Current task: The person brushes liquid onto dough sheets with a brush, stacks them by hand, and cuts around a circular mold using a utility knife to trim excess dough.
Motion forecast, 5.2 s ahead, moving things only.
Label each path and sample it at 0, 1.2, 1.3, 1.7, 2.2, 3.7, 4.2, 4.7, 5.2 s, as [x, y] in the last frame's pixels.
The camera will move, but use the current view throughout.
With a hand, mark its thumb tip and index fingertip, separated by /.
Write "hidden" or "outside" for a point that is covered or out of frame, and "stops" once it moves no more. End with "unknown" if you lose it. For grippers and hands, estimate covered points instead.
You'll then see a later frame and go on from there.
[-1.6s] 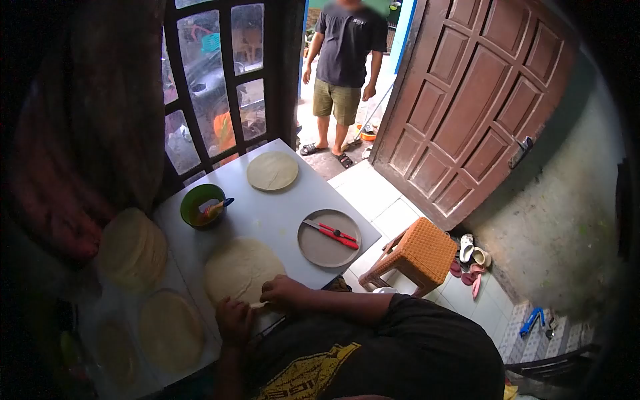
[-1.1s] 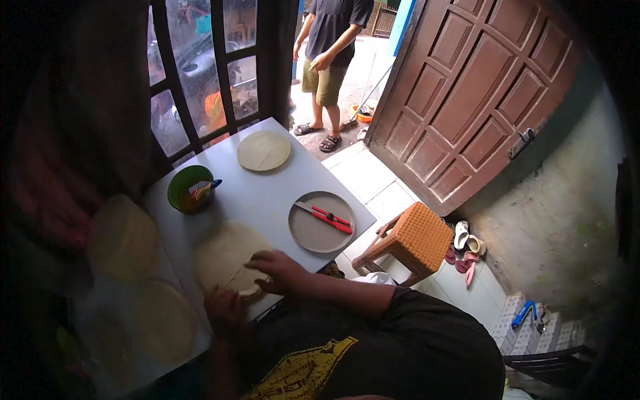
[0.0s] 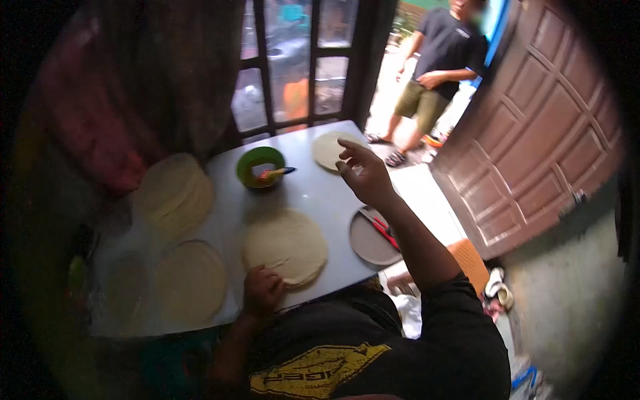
stack of round dough sheets: [285, 247] [285, 247] [285, 247] [265, 236] [299, 235] stops

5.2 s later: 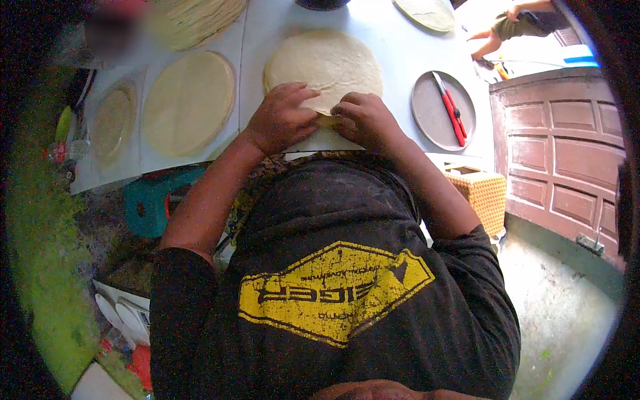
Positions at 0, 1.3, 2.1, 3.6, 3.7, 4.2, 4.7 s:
left hand: [314, 125]/[310, 119] [315, 119]/[324, 109] [318, 119]/[325, 109] [324, 112]/[327, 103] [323, 112]/[327, 102] [324, 120]/[329, 106] [326, 110]/[331, 101]
right hand: [341, 124]/[339, 115] [345, 117]/[340, 110] [348, 118]/[341, 109] [352, 127]/[347, 114] [353, 130]/[347, 118] [349, 120]/[346, 113] [356, 128]/[350, 119]

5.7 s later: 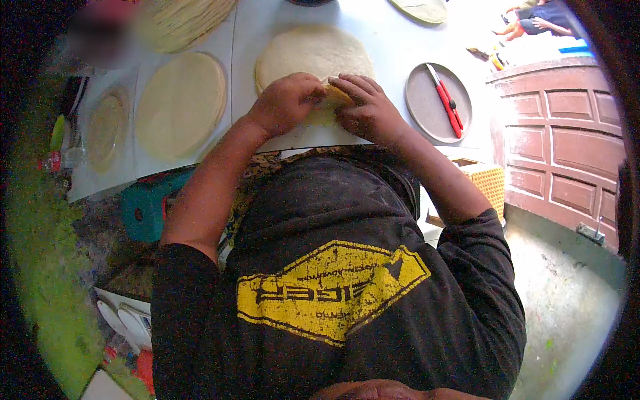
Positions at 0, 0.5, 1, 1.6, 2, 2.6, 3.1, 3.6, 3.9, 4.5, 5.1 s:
stack of round dough sheets: [314, 68] [313, 71] [319, 80] [320, 80] stops
left hand: [316, 98]/[322, 91] [310, 128]/[316, 114] [307, 130]/[309, 119] [309, 126]/[310, 118] [297, 113]/[310, 103] [286, 112]/[297, 97] [284, 120]/[296, 106] [311, 109]/[302, 69] [308, 108]/[295, 65] [317, 45]/[290, 21] outside
right hand: [346, 122]/[344, 116] [361, 95]/[358, 88] [353, 114]/[347, 100] [359, 123]/[351, 111] [361, 107]/[356, 93] [366, 109]/[363, 97] [362, 123]/[363, 110] [336, 84]/[334, 56] [325, 82]/[324, 49] outside outside

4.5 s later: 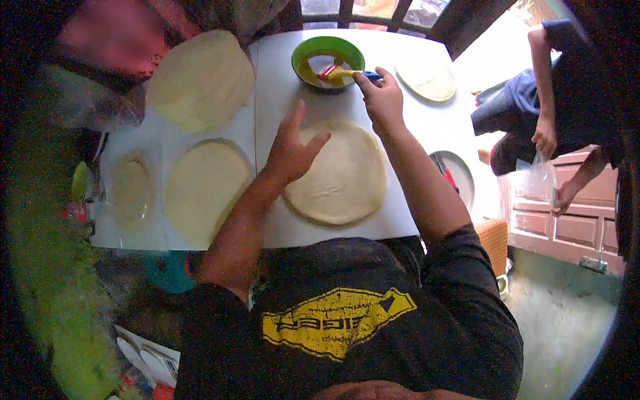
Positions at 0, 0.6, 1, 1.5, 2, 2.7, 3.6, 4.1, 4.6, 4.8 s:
pastry brush with blue handle: [349, 74] [326, 27] [330, 37] [327, 45] [336, 168] [352, 204] [355, 37] [394, 30] [393, 41] [387, 42]
left hand: [329, 138]/[304, 106] [296, 61]/[299, 63] [275, 59]/[300, 64] [277, 62]/[295, 69] [313, 208]/[311, 181] [244, 217]/[237, 194] [234, 199]/[231, 186] [237, 194]/[235, 181] [238, 203]/[236, 190] [236, 201]/[235, 190]
right hand: [358, 76]/[371, 72] [326, 32]/[326, 35] [332, 37]/[328, 39] [329, 42]/[325, 44] [335, 171]/[338, 164] [358, 193]/[357, 186] [368, 32]/[366, 28] [402, 20]/[398, 24] [410, 19]/[402, 25] [404, 20]/[395, 28]

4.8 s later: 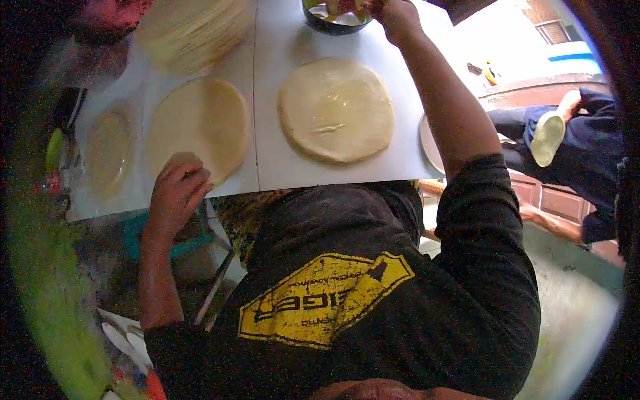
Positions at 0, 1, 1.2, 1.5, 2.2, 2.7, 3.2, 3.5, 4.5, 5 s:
stack of round dough sheets: [335, 110] [326, 105] [335, 95] [339, 93] stops
left hand: [206, 189]/[204, 177] [319, 151]/[317, 144] [323, 141]/[323, 133] [327, 131]/[333, 120] [330, 132]/[331, 126] [335, 133]/[337, 125] [337, 134]/[340, 127] [339, 146]/[341, 132] [338, 140]/[343, 130] [337, 132]/[342, 126]
right hand: outside [351, 150]/[347, 142] [357, 142]/[354, 136] [359, 136]/[356, 130] [361, 140]/[358, 135] [362, 133]/[360, 128] [361, 140]/[356, 131] [358, 139]/[353, 126] [362, 138]/[358, 132] [368, 140]/[362, 133]

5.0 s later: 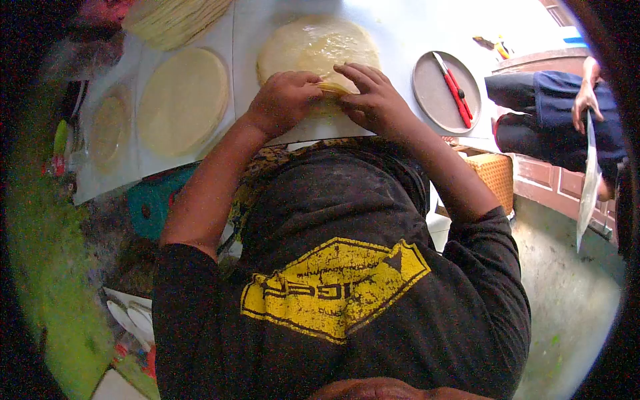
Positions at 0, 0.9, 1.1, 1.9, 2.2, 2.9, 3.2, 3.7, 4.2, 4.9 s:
left hand: [316, 100]/[321, 93] [321, 103]/[323, 97] [320, 105]/[321, 99] [320, 111]/[323, 98] [321, 109]/[324, 98] [320, 118]/[325, 97] [320, 113]/[326, 98] [319, 113]/[325, 97] [320, 106]/[326, 93] [321, 105]/[329, 90]

